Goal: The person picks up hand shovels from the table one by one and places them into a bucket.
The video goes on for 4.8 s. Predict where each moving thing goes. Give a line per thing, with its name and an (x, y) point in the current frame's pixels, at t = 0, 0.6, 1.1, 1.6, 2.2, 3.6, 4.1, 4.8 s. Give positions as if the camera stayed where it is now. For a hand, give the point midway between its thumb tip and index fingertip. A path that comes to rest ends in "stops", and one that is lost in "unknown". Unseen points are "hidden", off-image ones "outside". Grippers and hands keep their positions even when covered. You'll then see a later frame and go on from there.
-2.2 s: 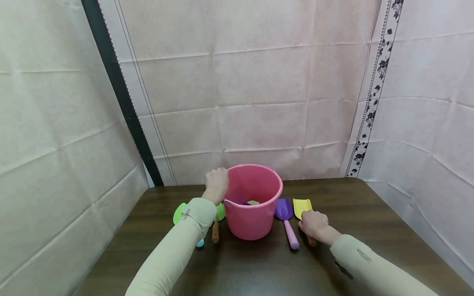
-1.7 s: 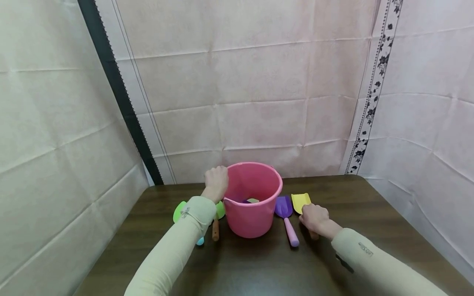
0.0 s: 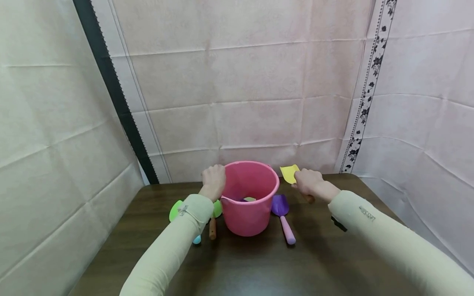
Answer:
yellow shovel with wooden handle: (293, 178) (290, 171) (286, 167) (276, 164) (257, 176) (245, 196) (244, 199) (247, 200)
right hand: (295, 187) (292, 179) (288, 174) (280, 172) (261, 180) (247, 196) stops

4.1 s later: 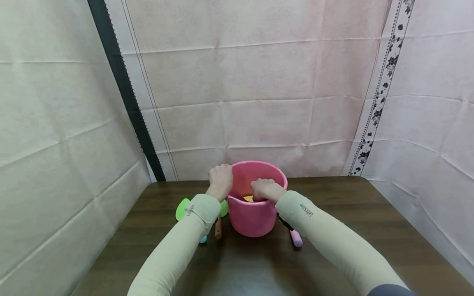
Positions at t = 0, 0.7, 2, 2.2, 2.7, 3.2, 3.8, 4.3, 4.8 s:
purple shovel with pink handle: (293, 233) (293, 233) (293, 233) (294, 220) (290, 217) (296, 208) (302, 197) (305, 197) (309, 192)
right hand: (255, 199) (254, 197) (287, 220) (285, 225) (291, 223) (295, 215) (301, 205) (304, 199) (307, 192)

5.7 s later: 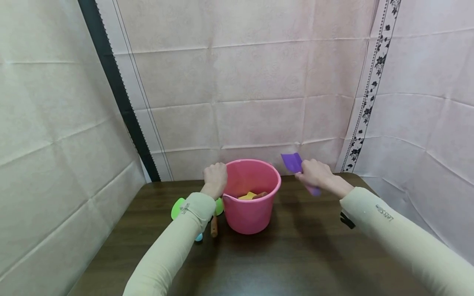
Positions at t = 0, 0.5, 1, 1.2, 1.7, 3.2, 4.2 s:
purple shovel with pink handle: (297, 170) (294, 166) (285, 166) (277, 168) (260, 175) (248, 194) (251, 194)
right hand: (299, 176) (297, 172) (286, 173) (280, 175) (265, 181) (251, 191) (252, 169)

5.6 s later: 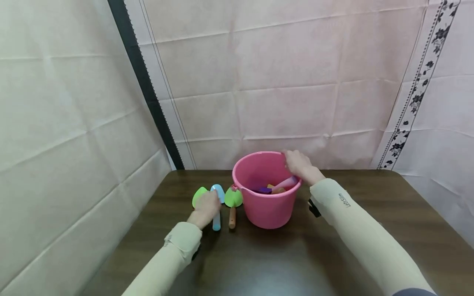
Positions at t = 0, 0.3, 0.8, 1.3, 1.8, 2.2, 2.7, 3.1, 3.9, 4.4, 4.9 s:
green pointed shovel with wooden handle: (199, 202) (200, 203) (198, 203) (195, 199) (192, 190) (191, 184) (189, 178) (190, 174) (198, 162) (203, 158) (212, 156)
left hand: (216, 203) (203, 212) (201, 218) (196, 213) (192, 203) (190, 197) (188, 191) (188, 187) (195, 176) (201, 173) (208, 170)

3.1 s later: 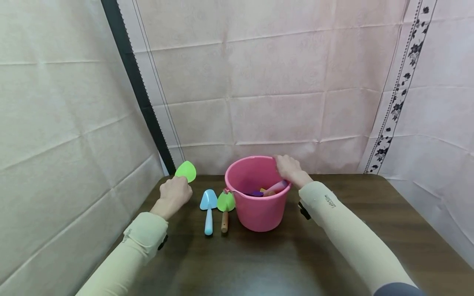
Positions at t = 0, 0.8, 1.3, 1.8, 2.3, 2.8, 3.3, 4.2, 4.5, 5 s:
green pointed shovel with wooden handle: (184, 178) (192, 166) (198, 162) (206, 160) (218, 160) (232, 162) (243, 166) (254, 176) (256, 182) (257, 190)
left hand: (182, 190) (189, 180) (195, 176) (202, 174) (214, 174) (226, 176) (236, 177) (247, 183) (249, 186) (249, 192)

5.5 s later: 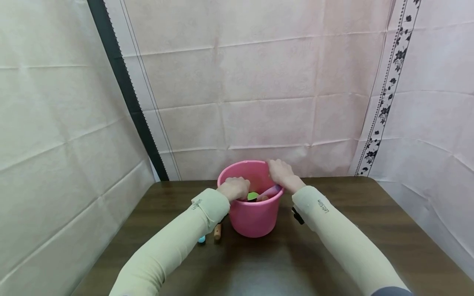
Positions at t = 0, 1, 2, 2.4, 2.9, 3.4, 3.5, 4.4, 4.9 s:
light blue shovel: (202, 239) (202, 239) (200, 209) (200, 207) (198, 199) (195, 193) (195, 191) (196, 185) (197, 183)
left hand: (243, 197) (197, 181) (201, 224) (200, 221) (197, 214) (194, 207) (194, 206) (193, 201) (194, 198)

